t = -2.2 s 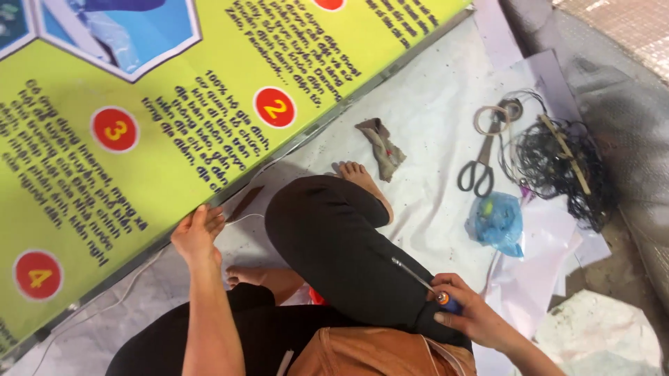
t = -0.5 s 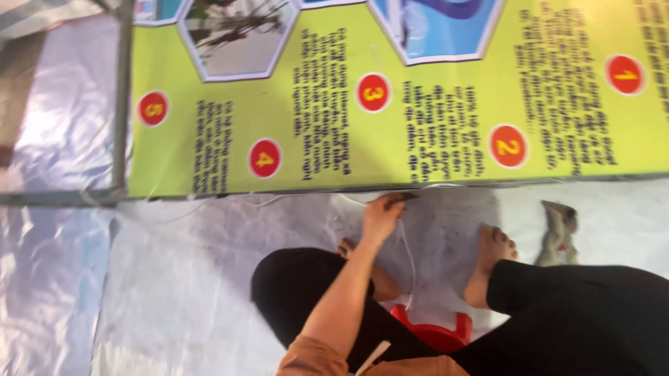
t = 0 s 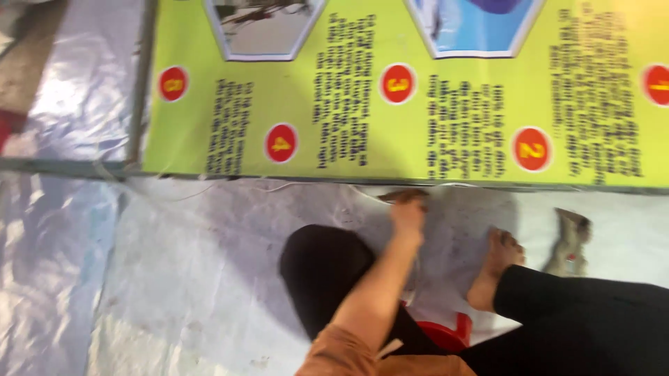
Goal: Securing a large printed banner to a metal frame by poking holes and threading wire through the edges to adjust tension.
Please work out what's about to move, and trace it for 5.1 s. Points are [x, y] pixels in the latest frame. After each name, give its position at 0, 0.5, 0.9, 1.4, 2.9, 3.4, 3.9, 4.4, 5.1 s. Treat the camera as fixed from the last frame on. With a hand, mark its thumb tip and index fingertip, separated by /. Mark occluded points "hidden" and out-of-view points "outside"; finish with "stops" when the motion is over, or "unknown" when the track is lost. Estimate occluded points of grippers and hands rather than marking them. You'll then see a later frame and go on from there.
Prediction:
left hand: [419, 201]/[421, 192] [407, 190]/[413, 189] [411, 194]/[419, 197] [412, 197]/[416, 196] [416, 202]/[416, 198] [421, 202]/[422, 198] stops
right hand: [477, 283]/[498, 236] [454, 289]/[451, 279] [449, 278]/[443, 274] [452, 271]/[437, 269] [451, 283]/[438, 261] [462, 281]/[447, 254] [467, 273]/[450, 254] [455, 283]/[450, 253] [462, 279]/[448, 262]

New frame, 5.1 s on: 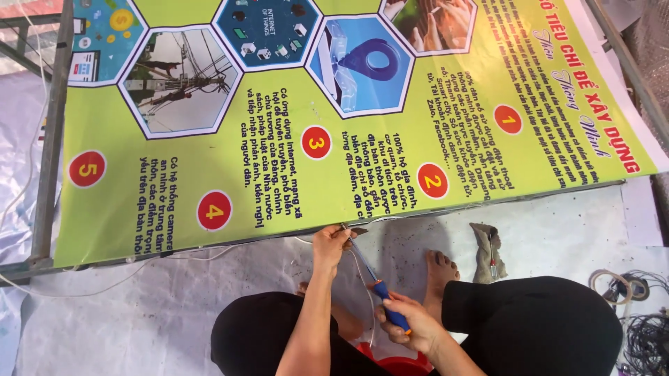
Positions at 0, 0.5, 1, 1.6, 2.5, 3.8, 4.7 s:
screwdriver with blue and orange handle: [377, 283] [376, 282] [371, 285] [370, 287] [365, 275] [517, 232] [469, 256]
left hand: [347, 234]/[350, 230] [348, 232]/[349, 227] [347, 234]/[349, 227] [346, 237]/[350, 229] [336, 223]/[340, 226] [313, 227]/[320, 230] [340, 221]/[343, 225]
right hand: [391, 301]/[378, 288] [392, 299]/[377, 281] [380, 305]/[372, 300] [374, 310]/[365, 286] [373, 307]/[376, 273] [550, 274]/[531, 243] [473, 276]/[470, 255]

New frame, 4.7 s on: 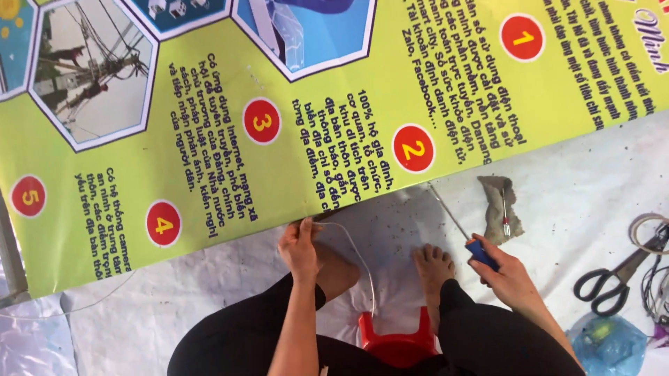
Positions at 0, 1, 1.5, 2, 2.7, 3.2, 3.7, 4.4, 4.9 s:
screwdriver with blue and orange handle: [469, 240] [542, 249] [512, 329] [374, 287] [379, 286] [379, 283] [367, 288] [368, 295] [369, 300]
left hand: [309, 223]/[314, 226] [300, 221]/[317, 219] [310, 224]/[322, 222] [315, 231]/[325, 224] stops
right hand: [472, 267]/[472, 237] [544, 284]/[546, 242] [505, 361]/[509, 313] [382, 316]/[377, 288] [386, 312]/[385, 279] [387, 305]/[380, 279] [376, 325]/[376, 290] [371, 330]/[373, 295] [372, 335]/[376, 300]

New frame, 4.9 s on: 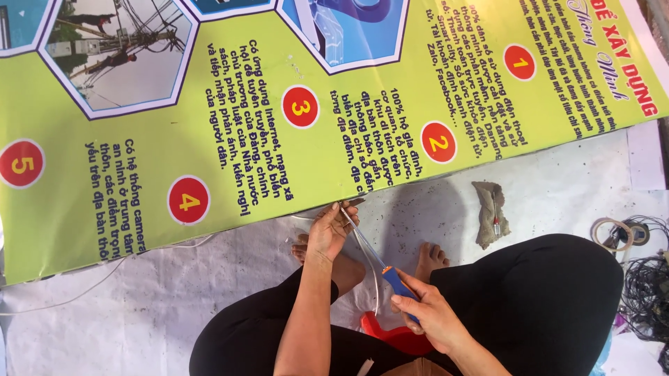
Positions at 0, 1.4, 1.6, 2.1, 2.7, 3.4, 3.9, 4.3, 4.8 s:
screwdriver with blue and orange handle: [386, 269] [381, 270] [379, 268] [375, 277] [435, 320] [493, 299] [498, 301] [483, 288] [495, 282]
left hand: [335, 205]/[345, 205] [336, 205]/[344, 205] [335, 206]/[344, 205] [340, 203]/[345, 205] [369, 254]/[386, 228] [352, 246]/[356, 236] [348, 319]/[344, 303] [398, 278]/[402, 279] [418, 260]/[429, 259]
right hand: [394, 298]/[389, 273] [401, 285]/[382, 265] [385, 295]/[382, 262] [383, 297]/[368, 277] [435, 358]/[431, 314] [494, 320]/[496, 311] [499, 317]/[505, 306] [493, 303]/[490, 296] [494, 296]/[504, 288]

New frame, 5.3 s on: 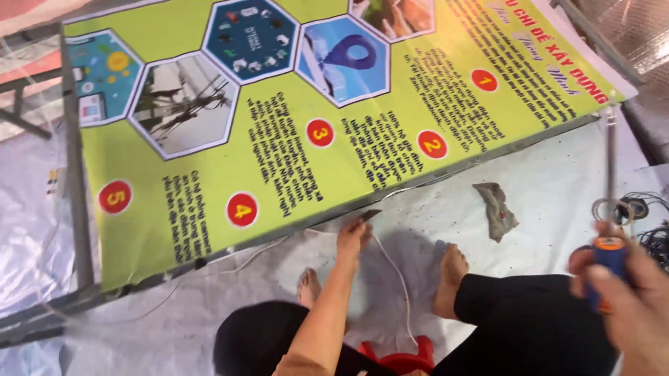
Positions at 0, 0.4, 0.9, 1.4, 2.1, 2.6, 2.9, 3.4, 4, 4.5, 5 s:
screwdriver with blue and orange handle: [609, 232] [390, 262] [386, 259] [385, 259] [384, 258] [385, 262] [386, 258] [387, 257] [387, 254] [380, 255] [383, 256]
left hand: [362, 231]/[362, 229] [358, 213]/[364, 206] [357, 212]/[359, 206] [356, 211]/[356, 207] [361, 209]/[363, 204] [361, 211]/[364, 205] [360, 211]/[364, 204] [358, 211]/[361, 203] [357, 210]/[360, 204] stops
right hand: [585, 272]/[589, 225] [392, 279]/[388, 265] [387, 275]/[383, 259] [383, 278]/[389, 261] [392, 285]/[391, 273] [398, 283]/[393, 275] [392, 282]/[390, 268] [392, 288]/[395, 254] [391, 284]/[390, 250] [386, 287]/[384, 253] [389, 278]/[391, 253]

